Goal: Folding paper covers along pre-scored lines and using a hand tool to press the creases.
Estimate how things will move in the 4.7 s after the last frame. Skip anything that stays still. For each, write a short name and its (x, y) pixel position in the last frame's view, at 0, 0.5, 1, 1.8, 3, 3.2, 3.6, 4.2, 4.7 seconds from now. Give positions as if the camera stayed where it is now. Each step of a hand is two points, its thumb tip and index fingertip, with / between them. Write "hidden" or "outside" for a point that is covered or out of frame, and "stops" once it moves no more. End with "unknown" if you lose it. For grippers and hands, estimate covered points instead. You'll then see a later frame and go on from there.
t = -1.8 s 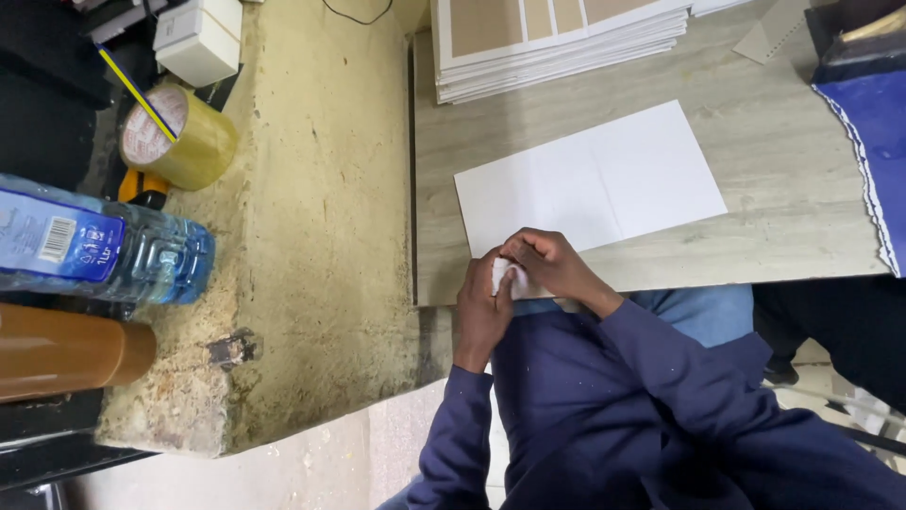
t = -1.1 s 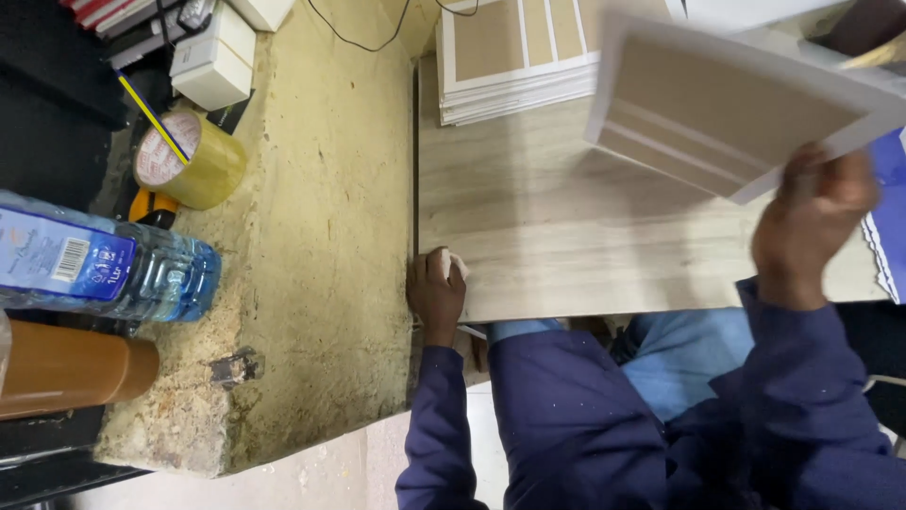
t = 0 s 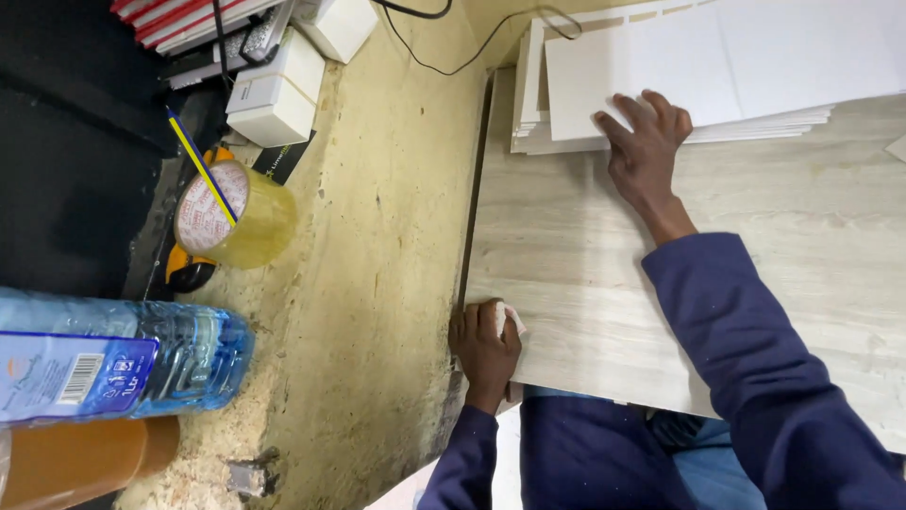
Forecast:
flat white board cover with finished edges: (694, 67) (677, 57) (677, 72) stops
small white and pink sock: (507, 317) (510, 323) (517, 330) (517, 329) (520, 329) (520, 327) (517, 329) (521, 338) hidden
white paper cover with brown panels and flaps: (866, 45) (866, 45) (866, 45) (866, 45) (866, 45) outside outside (883, 201) (593, 335)
left hand: (505, 312)/(500, 305) (503, 318)/(501, 307) (507, 320)/(505, 313) (506, 322)/(505, 312) (505, 321)/(504, 313) (504, 321)/(503, 312) (503, 321)/(501, 313) (529, 327)/(507, 316) (527, 340)/(520, 327)
right hand: (617, 128)/(598, 119) (665, 92)/(677, 71) outside/(889, 114) outside outside outside outside (823, 235)/(812, 173) (651, 350)/(636, 315)

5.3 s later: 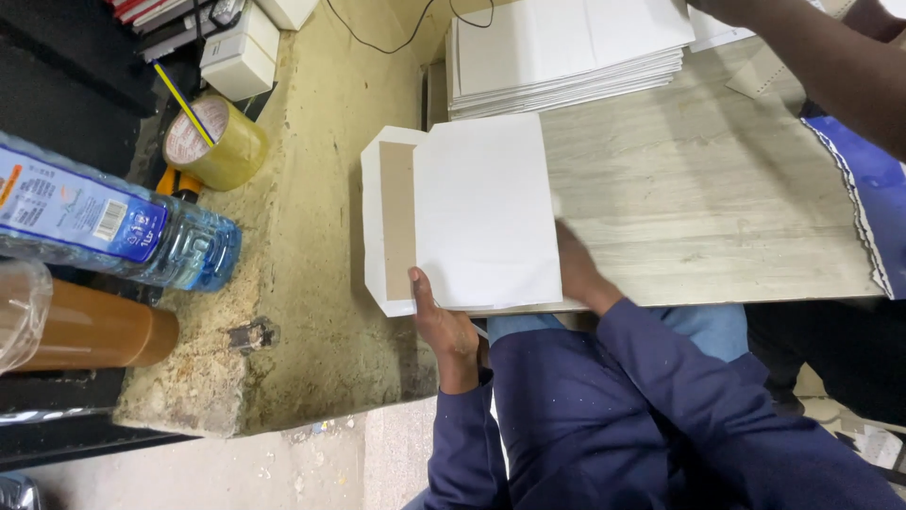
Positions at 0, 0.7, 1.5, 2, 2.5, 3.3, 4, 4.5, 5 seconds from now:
white paper cover with brown panels and flaps: (464, 215) (532, 224) (570, 234) (588, 250) (586, 250) (567, 248) (567, 247) (568, 252) (566, 258)
left hand: (414, 278)/(421, 272) (518, 275)/(496, 282) (541, 281)/(541, 271) (506, 287)/(484, 269) (470, 212)/(461, 209) (473, 206)/(469, 202) (543, 197)/(536, 191) (550, 212)/(546, 210) (556, 224)/(559, 195)
right hand: (538, 257)/(529, 248) (565, 283)/(549, 257) (616, 270)/(610, 240) (670, 258)/(688, 219) (691, 164)/(683, 168) (657, 185)/(657, 176) (559, 210)/(570, 180) (560, 212)/(570, 207) (570, 214)/(569, 210)

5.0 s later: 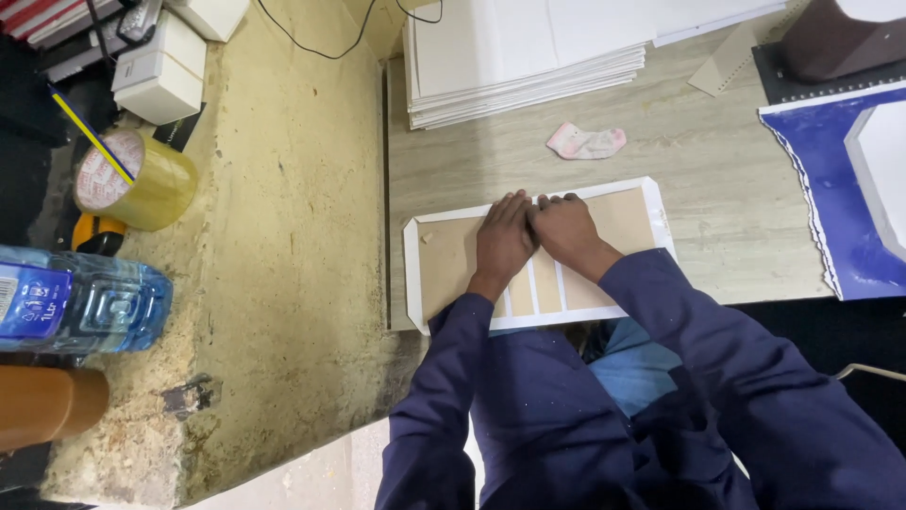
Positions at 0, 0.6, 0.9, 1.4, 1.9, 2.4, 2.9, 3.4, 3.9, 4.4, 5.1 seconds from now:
small white and pink sock: (586, 143) (586, 143) (586, 143) (586, 143) (586, 143) (586, 143) (586, 143) (505, 168) (580, 187) (572, 186) (472, 180)
left hand: (528, 229)/(529, 199) (525, 229)/(529, 205) (523, 223)/(524, 204) (514, 221)/(501, 189) (509, 223)/(510, 213) (493, 226)/(478, 210) (473, 226)/(469, 212) (467, 225)/(463, 216) (459, 223)/(459, 221) (458, 220)/(456, 213) (482, 267)/(469, 294)
right hand: (541, 218)/(540, 213) (546, 222)/(548, 215) (540, 219)/(544, 195) (539, 218)/(562, 204) (550, 215)/(578, 184) (573, 213)/(586, 176) (588, 208)/(608, 207) (516, 173)/(512, 169) (588, 188)/(588, 186) (587, 185)/(582, 188) (489, 179)/(486, 176)

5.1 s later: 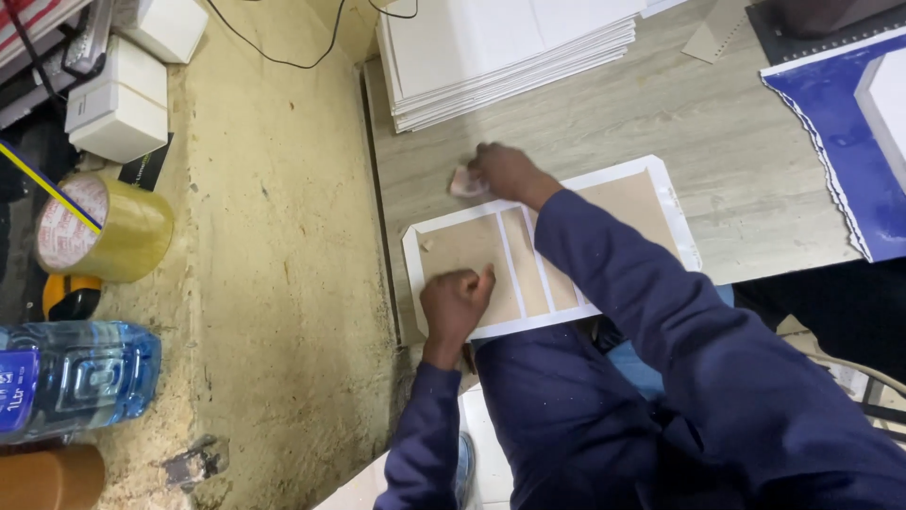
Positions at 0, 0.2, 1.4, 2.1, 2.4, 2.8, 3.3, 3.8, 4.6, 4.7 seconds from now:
small white and pink sock: (466, 181) (541, 95) stops
white paper cover with brown panels and flaps: (535, 258) (535, 258) (624, 264) (565, 229) (546, 228) (543, 231) (548, 232) (551, 244) (549, 240) (543, 242)
left hand: (488, 274)/(478, 303) (530, 338)/(531, 363) (553, 354)/(509, 311) (440, 239)/(431, 223) (436, 216)/(434, 207) (459, 202)/(459, 193) (509, 186)/(508, 188) (518, 203)/(518, 178) (495, 212)/(478, 190) (493, 212)/(477, 195)
right hand: (483, 179)/(479, 175) (533, 142)/(519, 126) (630, 193)/(603, 195) (643, 121)/(636, 114) (613, 155)/(610, 135) (522, 204)/(523, 159) (523, 203)/(530, 172) (534, 203)/(532, 200) (529, 206)/(543, 185) (527, 206)/(540, 186)

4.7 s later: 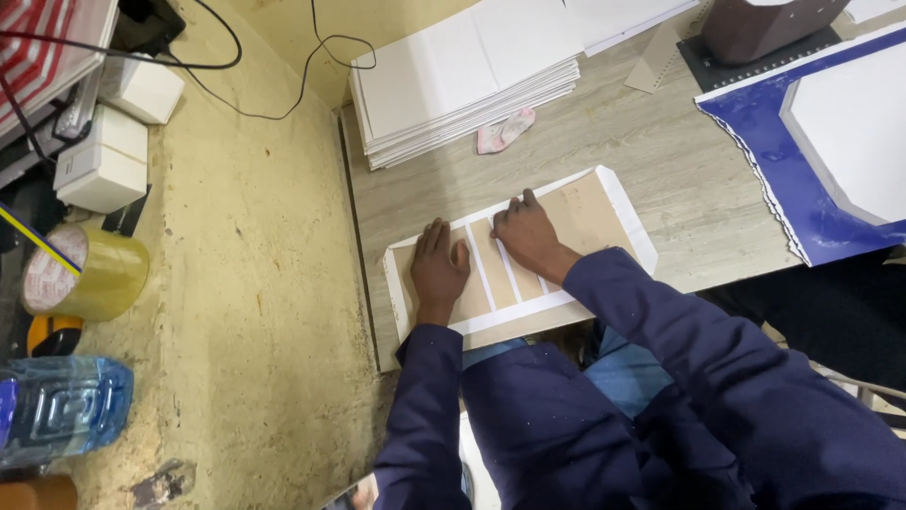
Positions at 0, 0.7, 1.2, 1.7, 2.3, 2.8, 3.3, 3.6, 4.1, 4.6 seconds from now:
small white and pink sock: (505, 132) (505, 132) (505, 132) (505, 132) (505, 132) (509, 126) (619, 134) (555, 158) (490, 169) (416, 205)
left hand: (463, 238)/(448, 223) (444, 243)/(439, 233) (435, 244)/(424, 222) (429, 244)/(424, 236) (424, 246)/(424, 240) (429, 246)/(424, 231) (425, 245)/(424, 236) (426, 246)/(424, 236) (429, 246)/(419, 235) (445, 257)/(442, 258)
right hand: (495, 231)/(506, 211) (496, 227)/(514, 210) (503, 219)/(531, 193) (528, 214)/(536, 198) (533, 212)/(563, 193) (483, 173)/(469, 158) (575, 174)/(573, 174) (516, 192)/(515, 188) (469, 207)/(464, 199) (397, 244)/(395, 237)

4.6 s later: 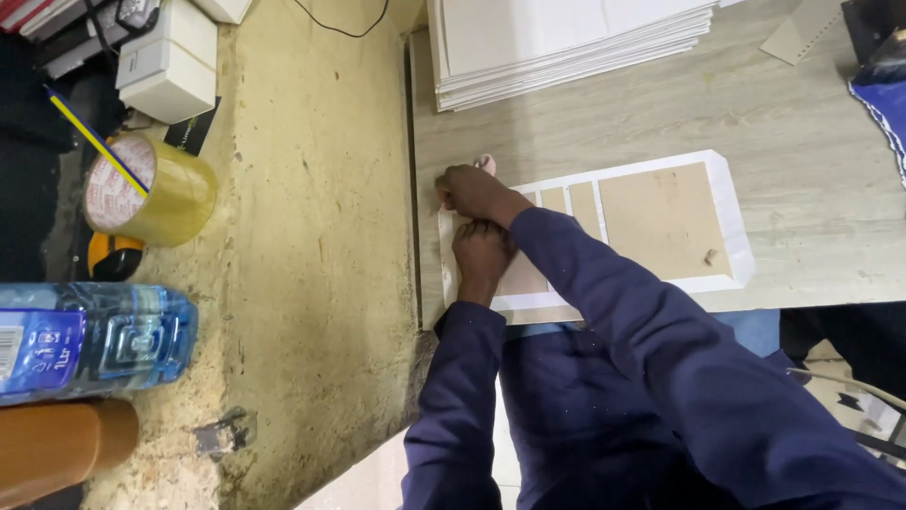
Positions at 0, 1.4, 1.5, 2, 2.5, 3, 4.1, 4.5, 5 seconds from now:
small white and pink sock: (481, 166) (731, 105) stops
white paper cover with brown panels and flaps: (587, 234) (571, 334) (571, 321) (614, 324) (616, 327) (609, 325) (611, 318) (604, 312) (594, 299)
left hand: (502, 228)/(499, 228) (455, 309)/(446, 298) (462, 284)/(460, 272) (519, 243)/(524, 231) (512, 242)/(511, 227) (508, 229)/(506, 220) (508, 221)/(513, 220) (506, 211)/(510, 209) (502, 197)/(505, 194)
right hand: (450, 204)/(447, 196) (609, 298)/(620, 275) (618, 301)/(627, 273) (670, 189)/(660, 178) (666, 194)/(667, 189) (673, 195)/(660, 196) (654, 172)/(655, 188) (640, 175)/(633, 180) (548, 220)/(559, 173)

